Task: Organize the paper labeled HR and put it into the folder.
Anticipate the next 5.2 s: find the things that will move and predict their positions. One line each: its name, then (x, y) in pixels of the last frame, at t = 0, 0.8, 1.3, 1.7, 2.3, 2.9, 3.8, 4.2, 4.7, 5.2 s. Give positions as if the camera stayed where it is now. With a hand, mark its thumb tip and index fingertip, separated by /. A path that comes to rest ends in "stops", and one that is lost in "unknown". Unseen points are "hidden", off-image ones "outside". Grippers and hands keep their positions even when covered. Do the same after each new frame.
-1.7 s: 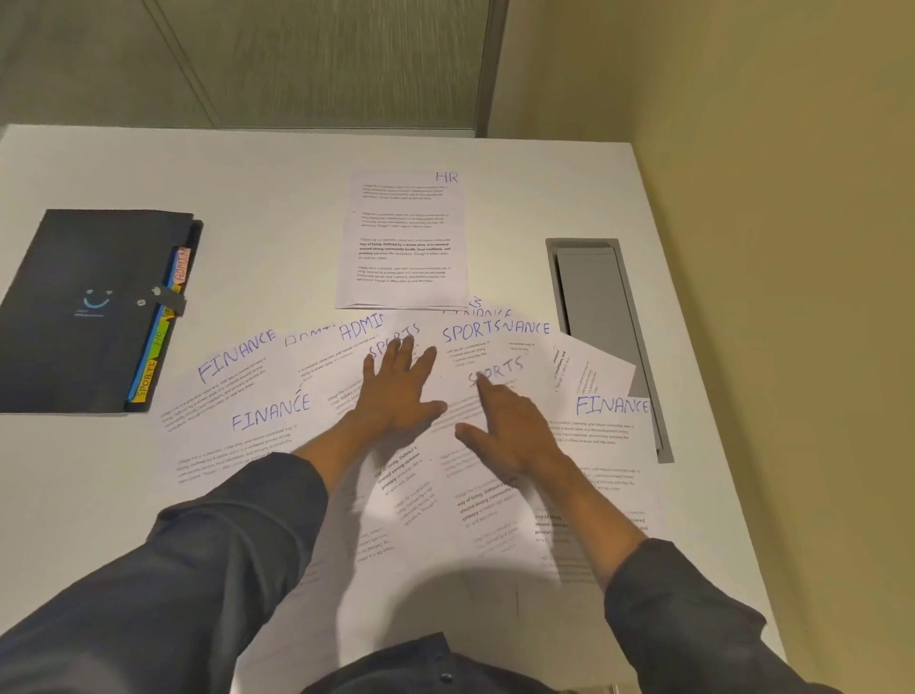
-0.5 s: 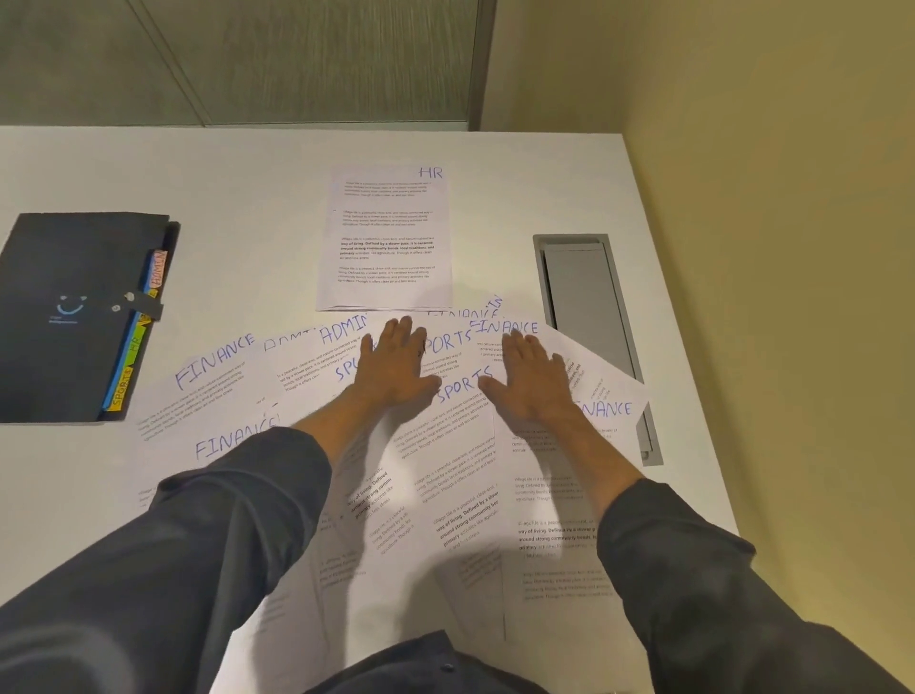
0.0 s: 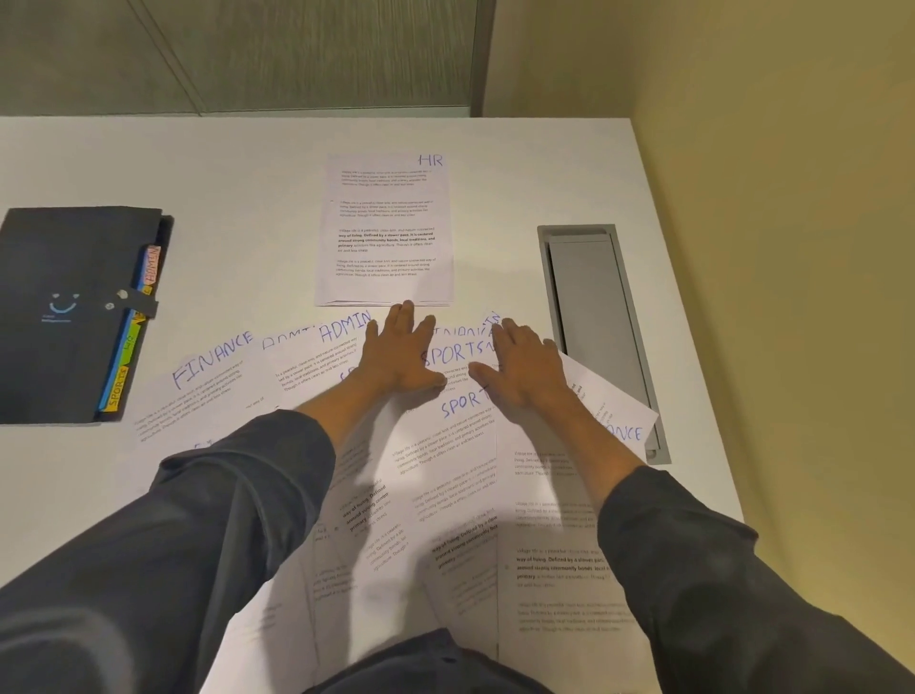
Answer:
sheet labeled FINANCE: (575, 537) (581, 527) (581, 527) (581, 527) (581, 527) (583, 524) (577, 523) (573, 521) (553, 531) (534, 528)
sheet labeled FINANCE: (164, 465) (164, 465) (164, 465) (164, 465) (158, 639) (176, 591) (196, 557) (202, 541) stops
sheet labeled SPORTS: (452, 501) (452, 501) (452, 501) (452, 501) (453, 493) (466, 477) (396, 499) (379, 508) stops
sheet labeled SPORTS: (365, 472) (363, 456) (358, 458) (333, 499) outside outside outside (290, 444) (320, 385) (320, 385)
sheet labeled SPORTS: (450, 372) (450, 366) (449, 365) (439, 374) (434, 416) (434, 416) (434, 416) (434, 416) (429, 408) (418, 392)
sheet labeled FINANCE: (509, 372) hidden hidden hidden (504, 387) (504, 387) (504, 387) (504, 387) (489, 387) (474, 381)
sheet labeled FINANCE: (460, 333) (458, 328) (456, 326) (460, 330) (405, 482) stops
sheet labeled ADMIN: (598, 401) (582, 376) (582, 372) (568, 416) stops
left hand: (446, 380)/(429, 319) (442, 383)/(438, 336) (441, 382)/(436, 333) (409, 387)/(390, 337) (324, 552)/(282, 510) (341, 513)/(300, 468) (351, 506)/(290, 466) (352, 508)/(302, 461) (358, 506)/(305, 461) (363, 506)/(306, 460)
right hand: (474, 363)/(498, 325) (461, 354)/(483, 328) (461, 349)/(490, 316) (438, 384)/(462, 336) (375, 543)/(393, 473) (420, 515)/(454, 450) (428, 480)/(476, 426) (418, 480)/(466, 419) (417, 482)/(464, 409) (409, 487)/(450, 413)

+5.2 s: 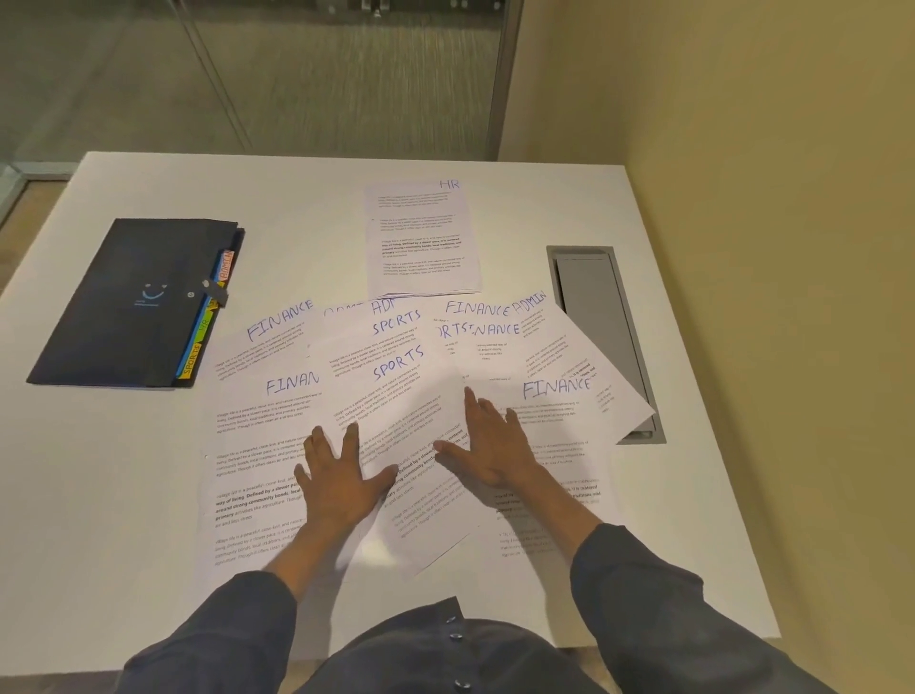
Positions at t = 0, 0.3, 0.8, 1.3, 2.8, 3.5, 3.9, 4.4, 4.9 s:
sheet labeled FINANCE: (545, 469) (541, 469) (530, 483) stops
sheet labeled SPORTS: (416, 452) (416, 452) (416, 452) (416, 452) (401, 486) (401, 478) stops
sheet labeled SPORTS: (366, 355) (366, 355) (366, 355) (366, 355) (335, 398) (321, 393) stops
sheet labeled FINANCE: (495, 353) (495, 353) (492, 355) (473, 346) (419, 386) (421, 397) (410, 382) (401, 360) (429, 348)
sheet labeled FINANCE: (473, 312) (473, 312) (473, 312) (473, 312) (473, 312) (438, 327) (410, 338) (405, 339) (417, 326)
left hand: (395, 462)/(348, 423) (393, 469)/(348, 423) (395, 470)/(346, 423) (393, 467)/(346, 423) (409, 391)/(391, 378) (412, 395)/(383, 388) (379, 340)/(396, 354) (380, 371)/(383, 375) (369, 373)/(375, 377)
right hand: (437, 441)/(472, 387) (460, 428)/(498, 383) (494, 384)/(525, 356) (474, 370)/(482, 351) (428, 402)/(445, 388) (468, 359)/(475, 353) (436, 401)/(431, 389) (412, 427)/(421, 379) (454, 392)/(460, 346)

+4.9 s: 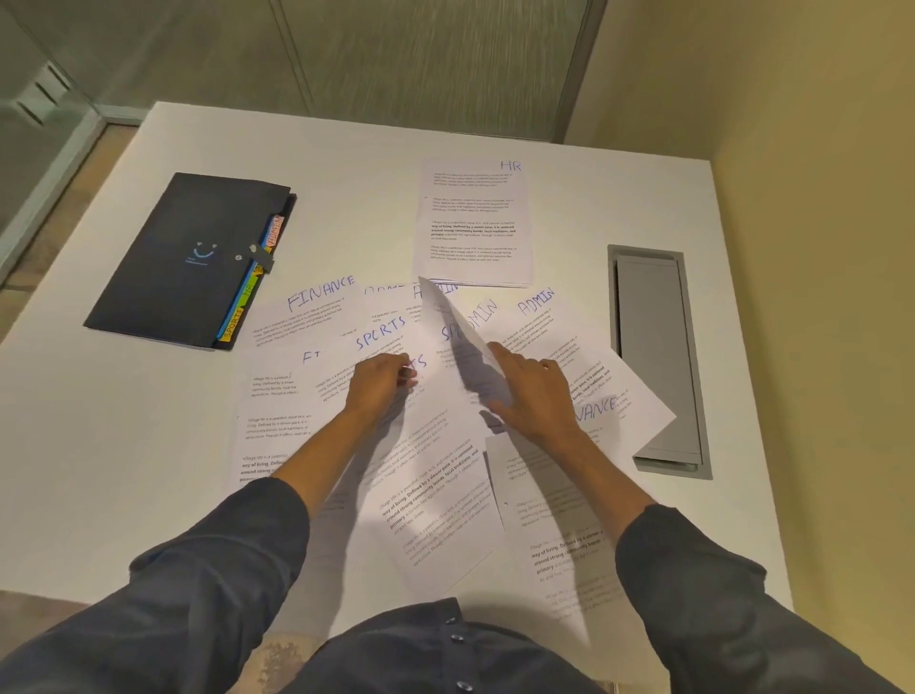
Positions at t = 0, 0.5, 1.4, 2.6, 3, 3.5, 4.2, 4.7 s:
sheet labeled FINANCE: (565, 508) (565, 508) (565, 508) (565, 508) (565, 508) (565, 508) (578, 517) (565, 468)
sheet labeled FINANCE: (283, 436) (283, 436) (283, 436) (283, 436) (283, 436) (283, 436) (295, 442) (321, 434)
sheet labeled SPORTS: (426, 469) (426, 469) (421, 485) (434, 500) (448, 485) stops
sheet labeled SPORTS: (343, 384) (351, 384) (388, 372) (416, 389) (414, 396) (417, 394) (434, 381) (434, 381)
sheet labeled SPORTS: (460, 372) (460, 372) (498, 378) (522, 402) (530, 415) (530, 415) (530, 415) (503, 390)
sheet labeled FINANCE: (469, 351) (545, 374) (573, 400) (573, 400) (573, 400) (573, 400) (573, 400) hidden
sheet labeled FINANCE: (460, 336) (532, 322) (522, 345) stops
sheet labeled ADMIN: (407, 308) (407, 308) (407, 308) (413, 311) (422, 325) (434, 335) (438, 327) (438, 327)
left hand: (403, 363)/(409, 367) (361, 348)/(351, 330) (379, 333)/(370, 307) (377, 318)/(365, 295) (381, 323)/(363, 290) (359, 331)/(338, 300) (375, 476)/(329, 419) (386, 479)/(351, 421)
right hand: (488, 395)/(501, 346) (541, 386)/(579, 339) (429, 389)/(460, 372) (416, 357)/(440, 326) (419, 365)/(450, 340) (423, 375)/(455, 355) (493, 495)/(559, 465) (484, 455)/(531, 418)

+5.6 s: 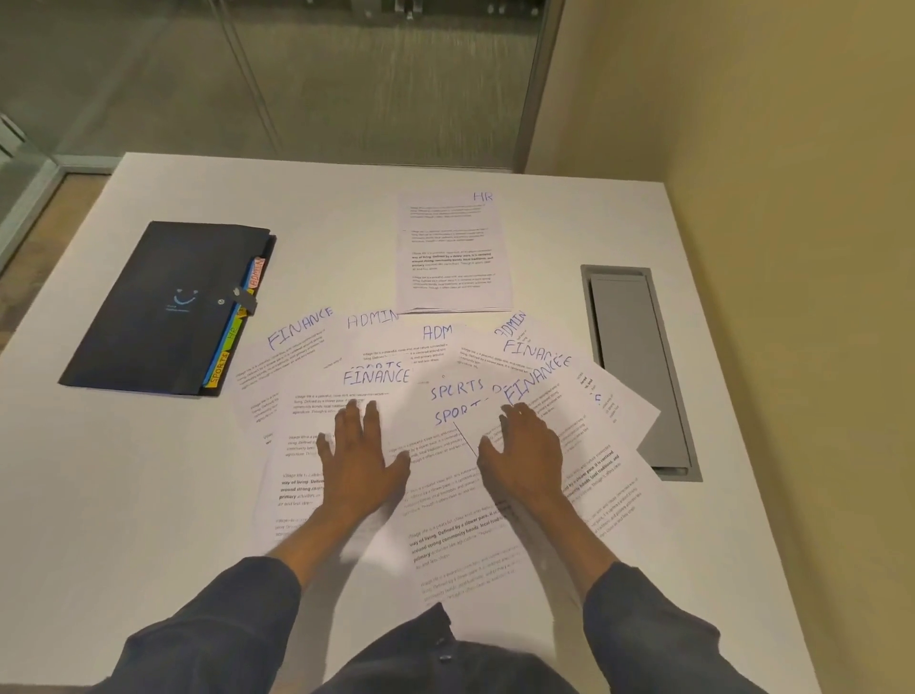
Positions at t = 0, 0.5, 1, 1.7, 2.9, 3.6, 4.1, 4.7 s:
stack of papers labeled HR: (453, 250) (453, 250) (452, 250) (452, 227) (459, 367) (465, 390) (463, 401) (416, 358)
left hand: (407, 444)/(370, 399) (425, 317)/(411, 295) (431, 316)/(415, 298) (394, 248)/(370, 256) (398, 400)/(403, 382) (408, 388)/(412, 376) (409, 400)/(412, 385) (362, 383)/(364, 371)
right hand: (484, 429)/(505, 400) (495, 303)/(508, 293) (482, 273)/(504, 279) (508, 249)/(507, 240) (508, 390)/(508, 386) (530, 376)/(530, 365) (526, 398)/(527, 382) (532, 416)/(539, 403)

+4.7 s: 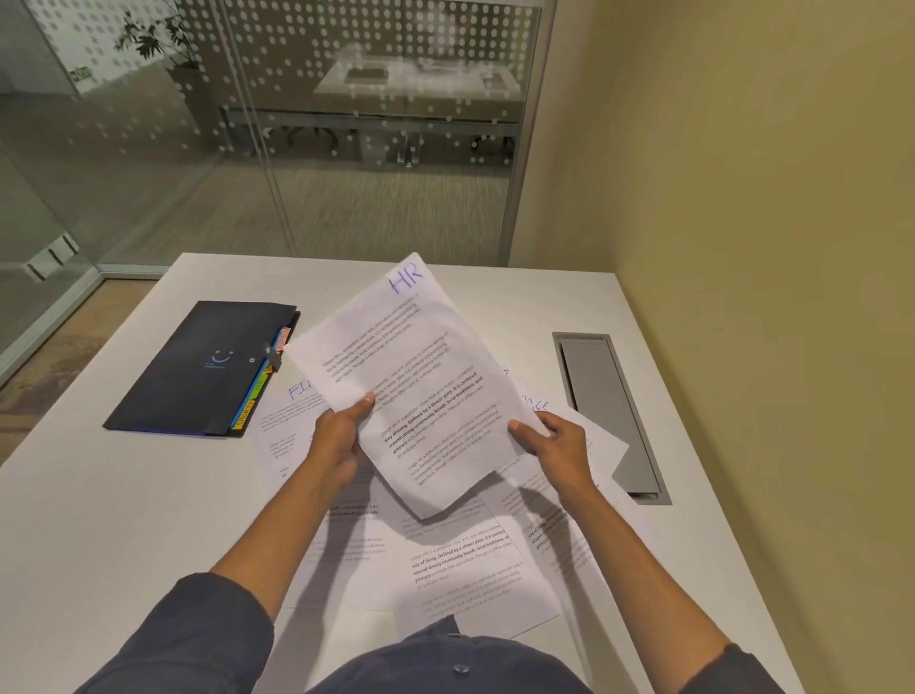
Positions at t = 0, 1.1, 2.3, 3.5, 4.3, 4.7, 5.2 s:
stack of papers labeled HR: (417, 389) (449, 402) (469, 400) (471, 388) (481, 382) (486, 401) (491, 405)
left hand: (376, 398)/(378, 391) (382, 415)/(385, 403) (414, 363)/(416, 372) (382, 263)/(397, 249) (429, 370)/(440, 359) (431, 387)/(441, 374) (434, 388)/(446, 376)
right hand: (511, 422)/(518, 416) (510, 425)/(518, 423) (496, 376)/(502, 383) (522, 372)/(515, 367) (548, 335)/(565, 318) (570, 313)/(580, 305) (573, 299)/(596, 273)

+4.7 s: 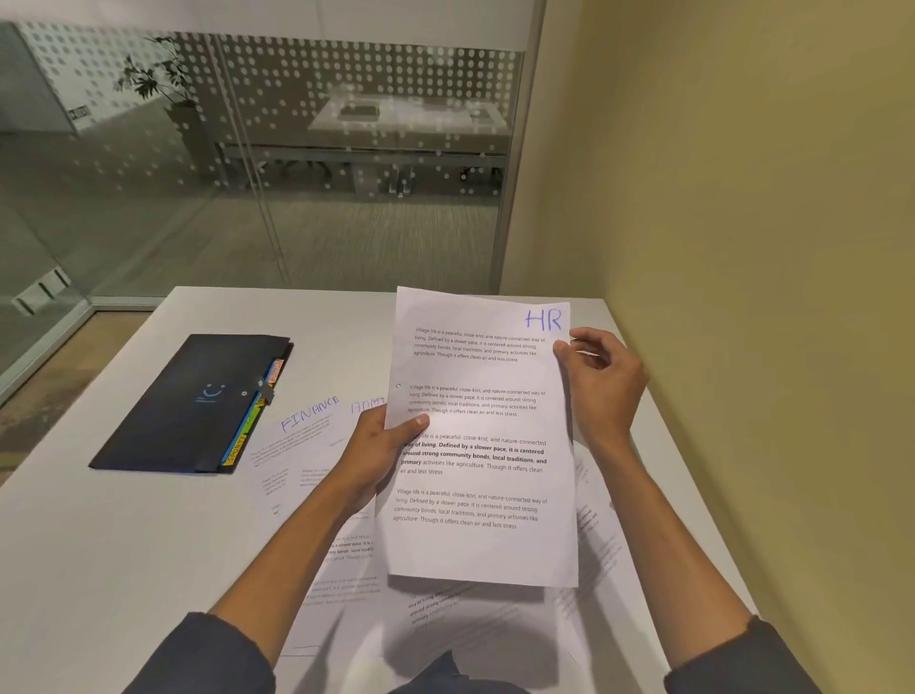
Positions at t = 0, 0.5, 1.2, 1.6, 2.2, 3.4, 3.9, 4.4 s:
right hand: (561, 345)/(570, 337) (563, 331)/(584, 305) (566, 331)/(575, 305) (555, 340)/(560, 319) (518, 352)/(572, 307) (571, 330)/(568, 325) (549, 344)/(552, 342) (537, 351)/(543, 351)

